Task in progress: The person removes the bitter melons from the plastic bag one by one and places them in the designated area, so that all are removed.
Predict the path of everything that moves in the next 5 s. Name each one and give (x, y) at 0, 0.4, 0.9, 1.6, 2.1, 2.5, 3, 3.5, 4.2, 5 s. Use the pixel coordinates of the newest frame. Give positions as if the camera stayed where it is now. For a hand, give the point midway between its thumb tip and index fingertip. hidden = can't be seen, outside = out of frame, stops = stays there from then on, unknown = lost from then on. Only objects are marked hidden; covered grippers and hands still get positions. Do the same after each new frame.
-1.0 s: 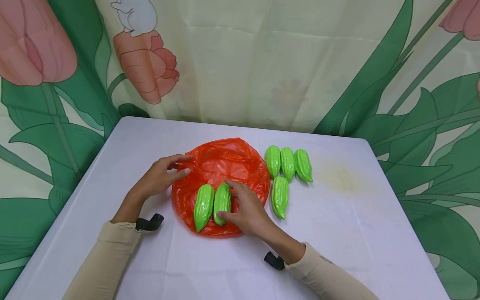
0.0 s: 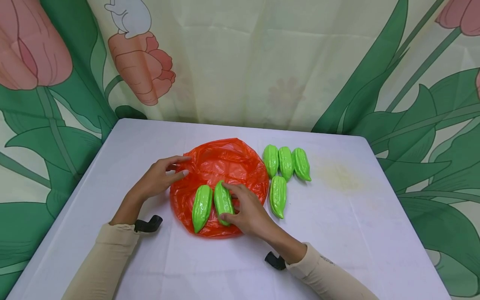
green bitter melon: (223, 203) (226, 200) (231, 196) (244, 189) (259, 186) (273, 184) (287, 183) (294, 186) (295, 192) (295, 196)
right hand: (222, 201) (225, 198) (231, 194) (245, 186) (260, 183) (275, 179) (290, 178) (299, 182) (298, 188) (297, 191)

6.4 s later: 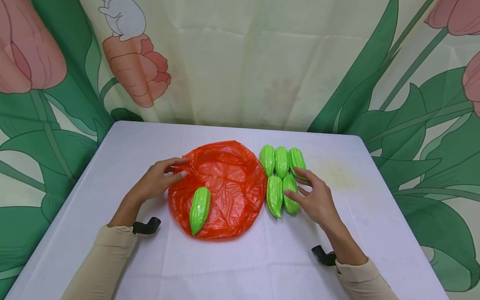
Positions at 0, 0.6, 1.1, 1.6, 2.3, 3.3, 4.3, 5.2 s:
right hand: (292, 181) (282, 175) (269, 179) (257, 183) (242, 189) (222, 194) (208, 197) (203, 201)

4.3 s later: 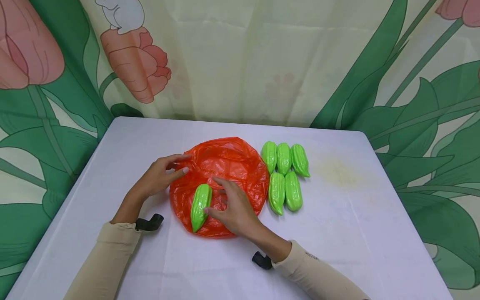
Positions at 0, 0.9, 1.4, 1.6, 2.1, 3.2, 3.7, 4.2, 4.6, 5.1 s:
green bitter melon: (201, 207) (201, 206) (198, 206) (197, 206) (199, 206) (199, 206) (200, 207) (204, 204) (214, 198) (226, 190)
right hand: (210, 194) (204, 198) (198, 200) (196, 200) (198, 200) (208, 195) (200, 201) (204, 197) (214, 191) (226, 183)

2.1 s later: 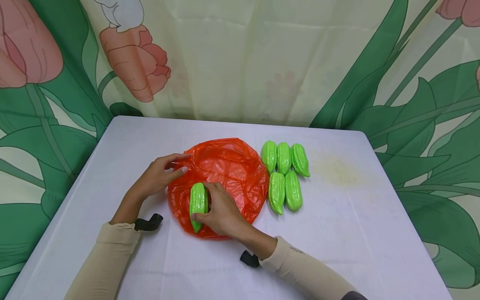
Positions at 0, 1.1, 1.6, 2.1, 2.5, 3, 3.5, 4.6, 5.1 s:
green bitter melon: (199, 206) (199, 206) (201, 207) (204, 203) (214, 197) (226, 190) (237, 183) (264, 174) (282, 174)
right hand: (198, 200) (208, 195) (200, 201) (204, 197) (215, 191) (227, 183) (238, 178) (268, 168) (287, 167)

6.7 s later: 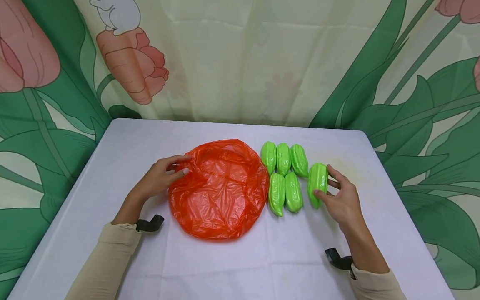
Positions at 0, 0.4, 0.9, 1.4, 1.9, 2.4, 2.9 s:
green bitter melon: (317, 184) (318, 191) (313, 195) stops
green bitter melon: (299, 160) (299, 160) (306, 163) stops
right hand: (325, 178) (324, 184) (319, 189) (314, 185) (316, 181) (317, 167) (313, 158)

